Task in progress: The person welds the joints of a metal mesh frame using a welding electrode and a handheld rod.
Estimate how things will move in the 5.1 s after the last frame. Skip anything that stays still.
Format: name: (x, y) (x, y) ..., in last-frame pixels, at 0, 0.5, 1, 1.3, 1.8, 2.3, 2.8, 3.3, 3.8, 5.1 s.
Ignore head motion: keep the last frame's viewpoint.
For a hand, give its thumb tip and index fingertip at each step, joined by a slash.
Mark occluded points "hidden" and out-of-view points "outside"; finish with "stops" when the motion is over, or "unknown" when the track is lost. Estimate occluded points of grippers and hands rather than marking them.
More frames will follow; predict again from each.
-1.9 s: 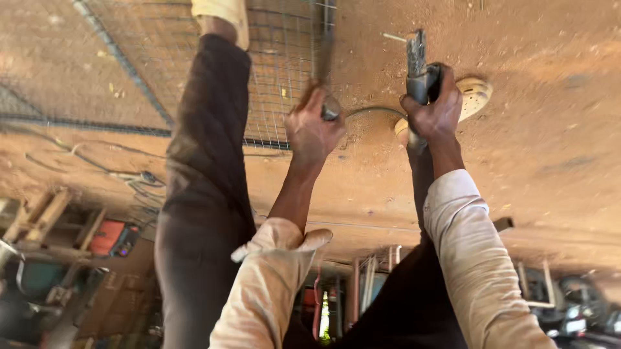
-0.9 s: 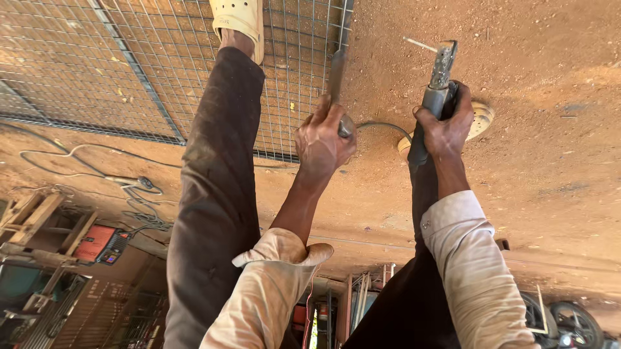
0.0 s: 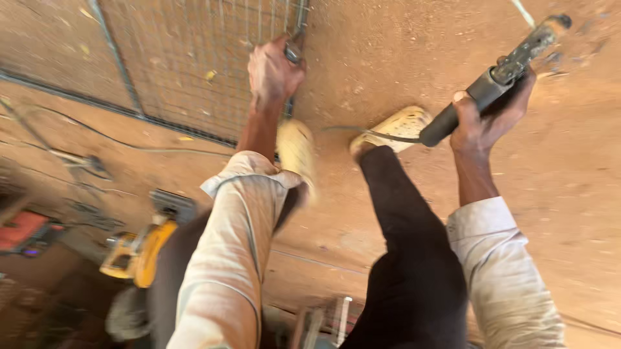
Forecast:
welding electrode holder with electrode and cable: (490, 85) (458, 45) outside outside outside outside outside (342, 37) stops
metal rod tool with rounded head: (294, 48) (288, 69) (258, 60) (254, 50) (251, 83) (260, 71) (258, 62) (259, 59) (263, 63) (270, 69)
left hand: (298, 61)/(294, 51) (283, 71)/(280, 53) (259, 62)/(257, 55) (250, 62)/(252, 67) (262, 103)/(254, 98) (271, 90)/(263, 85) (265, 82)/(259, 71) (268, 83)/(262, 66) (278, 80)/(266, 73) (273, 85)/(266, 59)
right hand: (463, 98)/(509, 64) (424, 64)/(452, 17) outside outside outside outside outside (334, 51)/(343, 23) (333, 55)/(333, 21) (339, 53)/(338, 25)

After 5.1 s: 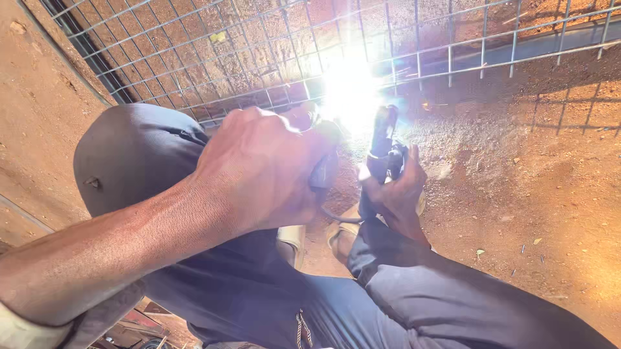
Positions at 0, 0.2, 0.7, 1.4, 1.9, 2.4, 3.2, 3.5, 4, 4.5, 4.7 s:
welding electrode holder with electrode and cable: (378, 162) (431, 167) (446, 178) (425, 169) (429, 167) (436, 177) (421, 151) (420, 153) (420, 156) (447, 165) (524, 175)
metal rod tool with rounded head: (323, 155) (326, 128) (318, 128) (510, 38) (547, 47) (558, 1) (566, 55) (577, 56) (598, 62) (592, 73) (590, 77)
left hand: (302, 177)/(333, 138) (295, 177)/(319, 143) (312, 160)/(317, 120) (501, 63)/(537, 21) (544, 106)/(510, 63) (522, 22)/outside (556, 19)/outside (553, 24)/(532, 15) (560, 6)/(546, 13) unknown
right hand: (363, 170)/(388, 144) (413, 171)/(439, 142) (432, 178)/(452, 155) (410, 168)/(439, 150) (411, 170)/(442, 149) (419, 175)/(447, 157) (405, 154)/(435, 137) (404, 153)/(437, 134) (406, 153)/(431, 139) (435, 162)/(458, 143) (510, 171)/(521, 154)

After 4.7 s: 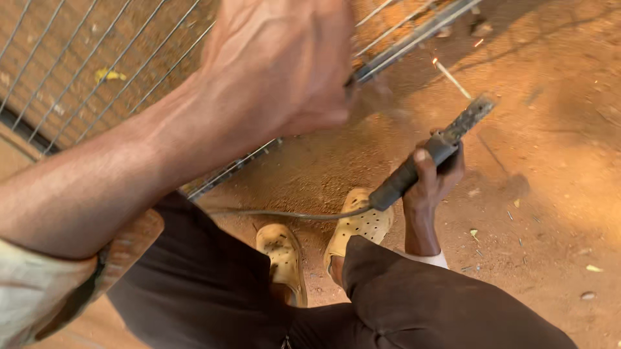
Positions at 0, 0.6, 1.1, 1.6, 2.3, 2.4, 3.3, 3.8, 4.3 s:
welding electrode holder with electrode and cable: (435, 152) (393, 137) (390, 133) (390, 135) (415, 162) (414, 162) (516, 230) outside (560, 126)
metal rod tool with rounded head: (351, 85) (342, 55) (356, 59) (359, 65) hidden hidden hidden outside outside
left hand: (325, 62)/(313, 47) (333, 69)/(315, 44) (343, 62)/(315, 62) (361, 76)/(327, 58) (348, 80)/(326, 54) (329, 99)/(310, 79) unknown
right hand: (417, 153)/(429, 136) (377, 141)/(399, 126) (373, 136)/(397, 121) (374, 139)/(398, 122) (421, 153)/(410, 134) (431, 153)/(401, 150) (143, 189)/(173, 160) (559, 298)/(563, 227) (562, 119)/(562, 104)

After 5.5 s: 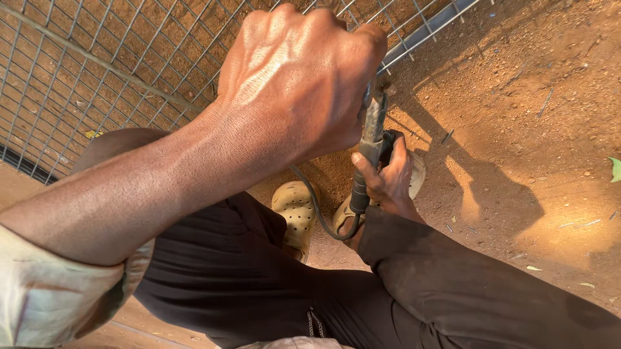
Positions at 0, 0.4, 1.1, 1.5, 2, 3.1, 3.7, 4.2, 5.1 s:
welding electrode holder with electrode and cable: (370, 150) (364, 162) (366, 155) (366, 155) (368, 156) (413, 135) (418, 132) (406, 117) (409, 118)
metal rod tool with rounded head: (369, 92) (366, 96) (369, 93) (371, 93) (374, 93) (354, 62) outside (442, 15) (471, 9)
left hand: (340, 72)/(339, 64) (334, 84)/(336, 69) (341, 71)/(348, 53) (346, 63)/(350, 45) (350, 73)/(374, 28) (334, 74)/(344, 49) (398, 14)/outside (432, 10)/outside outside
right hand: (361, 158)/(376, 143) (352, 167)/(373, 147) (350, 159)/(373, 142) (353, 160)/(376, 140) (353, 160)/(374, 145) (403, 139)/(415, 125) (402, 134)/(422, 117) (391, 121)/(411, 109) (393, 124)/(415, 108)

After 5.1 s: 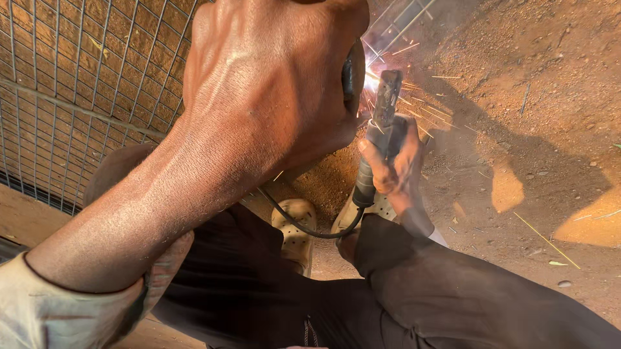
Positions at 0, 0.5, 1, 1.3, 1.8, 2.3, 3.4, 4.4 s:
welding electrode holder with electrode and cable: (378, 136) (379, 139) (440, 132) (484, 95) (454, 108) (430, 91) (430, 88) outside
metal rod tool with rounded head: (353, 76) (354, 73) (362, 59) (377, 51) (452, 12) outside outside outside
left hand: (342, 52)/(338, 31) (337, 61)/(342, 30) (340, 56)/(348, 13) (364, 35)/outside (422, 17)/outside outside outside outside
right hand: (362, 144)/(385, 125) (362, 145)/(376, 134) (436, 137)/(439, 105) (479, 95)/(477, 83) (438, 111)/(451, 93) (415, 97)/(438, 79) (414, 94)/(431, 76) outside

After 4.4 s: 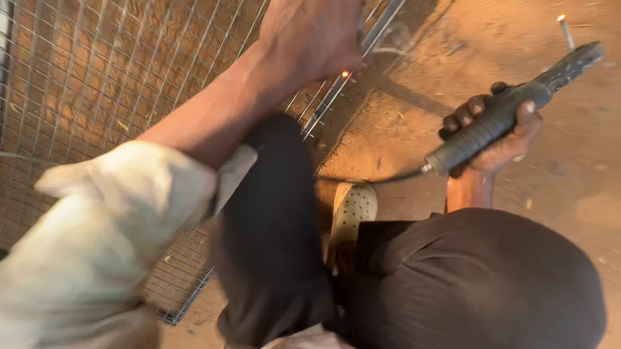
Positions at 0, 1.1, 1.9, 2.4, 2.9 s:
welding electrode holder with electrode and cable: (514, 107) (407, 78) (399, 80) stops
metal rod tool with rounded head: (360, 29) outside outside outside outside
left hand: (355, 48)/(347, 16) (353, 22)/outside (369, 36)/(379, 8) (377, 24)/outside (390, 7)/outside
right hand: (534, 100)/(500, 84) (399, 84)/(410, 71) (390, 82)/(400, 73) stops

